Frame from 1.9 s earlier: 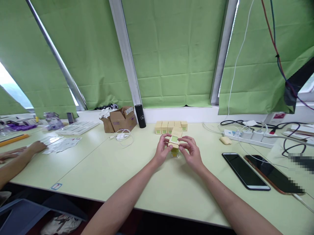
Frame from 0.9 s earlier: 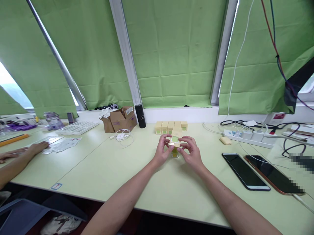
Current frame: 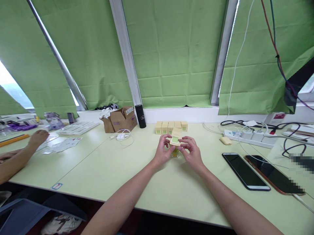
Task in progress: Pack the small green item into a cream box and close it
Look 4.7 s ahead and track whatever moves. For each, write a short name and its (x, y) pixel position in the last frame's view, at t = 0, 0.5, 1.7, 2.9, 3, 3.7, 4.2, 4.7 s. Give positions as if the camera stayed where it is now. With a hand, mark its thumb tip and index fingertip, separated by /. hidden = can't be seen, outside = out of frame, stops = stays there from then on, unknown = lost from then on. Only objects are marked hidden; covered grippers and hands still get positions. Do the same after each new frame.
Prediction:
small cream cardboard box: (176, 138) (176, 138) (175, 137) (168, 133) (168, 135) (167, 139) (173, 148) (174, 148)
small round green item: (175, 152) (175, 152) (175, 152) (175, 152) (175, 152) (176, 151) (183, 148) (183, 147)
left hand: (176, 145)/(171, 138) (175, 145)/(171, 139) (174, 145)/(171, 139) (172, 141)/(165, 134) (171, 141)/(164, 135) (168, 141)/(163, 136) (173, 152)/(170, 141) (170, 142)/(170, 142)
right hand: (178, 146)/(179, 142) (179, 146)/(179, 142) (179, 146)/(178, 142) (176, 154)/(174, 140) (176, 155)/(174, 141) (180, 154)/(176, 147) (188, 151)/(184, 145) (187, 151)/(184, 145)

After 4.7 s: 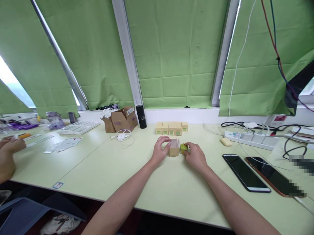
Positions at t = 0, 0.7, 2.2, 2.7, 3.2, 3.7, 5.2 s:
small cream cardboard box: (174, 149) (173, 151) (178, 155) stops
small round green item: (184, 148) (184, 149) (183, 138) (183, 140) (181, 142) (180, 145) (177, 151)
left hand: (171, 143)/(171, 143) (169, 142)/(169, 138) (170, 150)/(174, 141) stops
right hand: (188, 152)/(185, 146) (187, 151)/(185, 146) (186, 143)/(186, 135) (185, 144)/(184, 137) (185, 148)/(181, 140) (185, 150)/(179, 143) (181, 148)/(180, 149)

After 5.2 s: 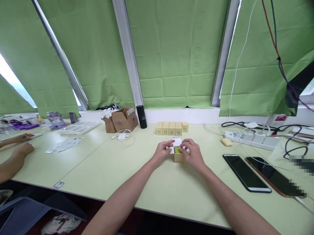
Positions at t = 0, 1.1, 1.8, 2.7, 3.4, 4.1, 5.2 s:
right hand: (181, 148)/(180, 149) (188, 146)/(184, 146) (189, 148)/(186, 143) (189, 150)/(187, 142) (186, 149)/(186, 143) (182, 147)/(184, 143) (180, 149)/(182, 144)

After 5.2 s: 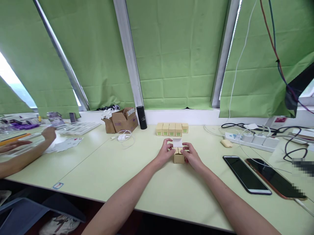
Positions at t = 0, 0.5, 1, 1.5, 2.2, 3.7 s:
left hand: (177, 151)/(172, 142) (177, 150)/(174, 145) stops
right hand: (180, 150)/(182, 145) (180, 150)/(182, 145) (181, 150)/(182, 145) (184, 149)/(184, 147) (182, 152)/(183, 152) (183, 151)/(184, 149)

